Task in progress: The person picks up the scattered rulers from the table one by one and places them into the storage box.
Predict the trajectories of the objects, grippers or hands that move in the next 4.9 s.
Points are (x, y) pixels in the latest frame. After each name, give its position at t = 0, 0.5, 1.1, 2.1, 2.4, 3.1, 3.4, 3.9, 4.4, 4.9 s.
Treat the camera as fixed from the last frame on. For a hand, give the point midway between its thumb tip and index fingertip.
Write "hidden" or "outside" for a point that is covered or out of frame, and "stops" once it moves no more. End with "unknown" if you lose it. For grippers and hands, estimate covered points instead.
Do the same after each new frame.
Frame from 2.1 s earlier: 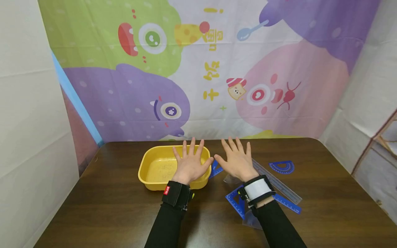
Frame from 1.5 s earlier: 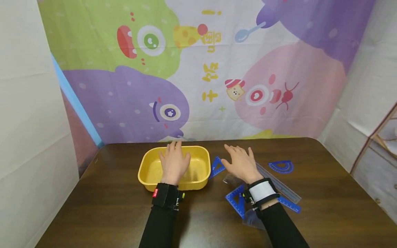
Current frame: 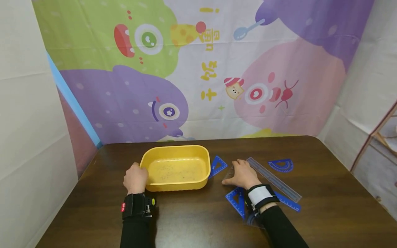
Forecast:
clear plastic protractor: (230, 174) (229, 174) (228, 175) hidden hidden hidden hidden (236, 162) (230, 156) (220, 147)
right hand: (225, 169) (225, 171) (224, 175) (220, 174) (221, 175) (230, 171) (234, 165) (236, 159) (233, 153) (222, 146)

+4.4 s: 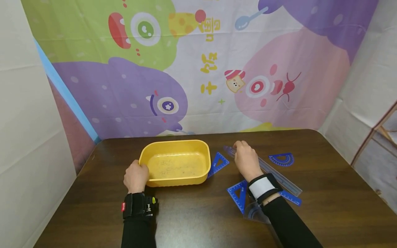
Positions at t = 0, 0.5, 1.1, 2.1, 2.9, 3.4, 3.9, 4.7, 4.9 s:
clear plastic protractor: (231, 152) (221, 143) (200, 146) (188, 158) (185, 170) (185, 172) (184, 172) (188, 170) (188, 170)
right hand: (233, 148) (222, 141) (204, 146) (193, 156) (189, 166) (189, 169) (188, 170) (196, 159) (201, 154)

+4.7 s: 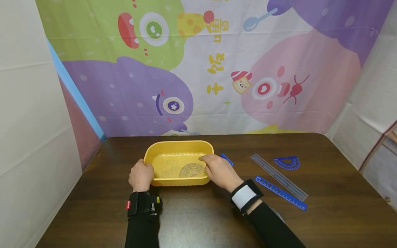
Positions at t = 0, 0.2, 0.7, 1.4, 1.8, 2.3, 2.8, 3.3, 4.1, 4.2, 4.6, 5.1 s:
narrow blue set square: (227, 159) (227, 159) (227, 159) (220, 166) (221, 167) (221, 167) (221, 169) (223, 173) (227, 172) (228, 173) stops
right hand: (201, 160) (206, 155) (219, 148) (216, 160) (216, 164) (217, 166) (217, 166) (222, 169) (227, 170) stops

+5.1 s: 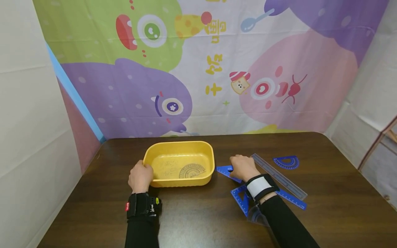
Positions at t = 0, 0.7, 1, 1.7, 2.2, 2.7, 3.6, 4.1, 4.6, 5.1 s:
narrow blue set square: (229, 172) (228, 170) (228, 169) (227, 161) (226, 152) (223, 145) (206, 148) (198, 157) (194, 168) (194, 173)
right hand: (228, 168) (227, 164) (227, 163) (228, 159) (228, 154) (225, 151) (211, 150) (205, 156) (201, 163) (198, 167)

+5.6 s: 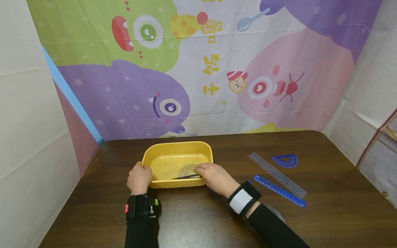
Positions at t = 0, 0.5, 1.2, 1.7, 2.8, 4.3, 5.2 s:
narrow blue set square: (190, 176) (199, 175) stops
right hand: (197, 169) (200, 167) (215, 162) (219, 162) (222, 174) (226, 186) (227, 189)

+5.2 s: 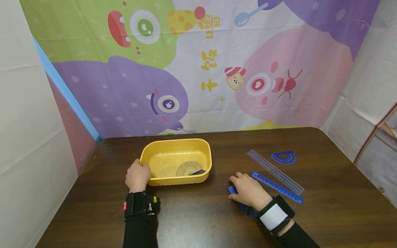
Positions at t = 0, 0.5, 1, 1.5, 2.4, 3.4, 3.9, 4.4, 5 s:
wide blue set square: (238, 196) (237, 194) (234, 190) (234, 190) (234, 190) (233, 187) hidden hidden (237, 174)
right hand: (226, 186) (227, 187) (229, 186) (230, 186) (229, 186) (229, 183) (234, 178) (236, 175) (237, 172)

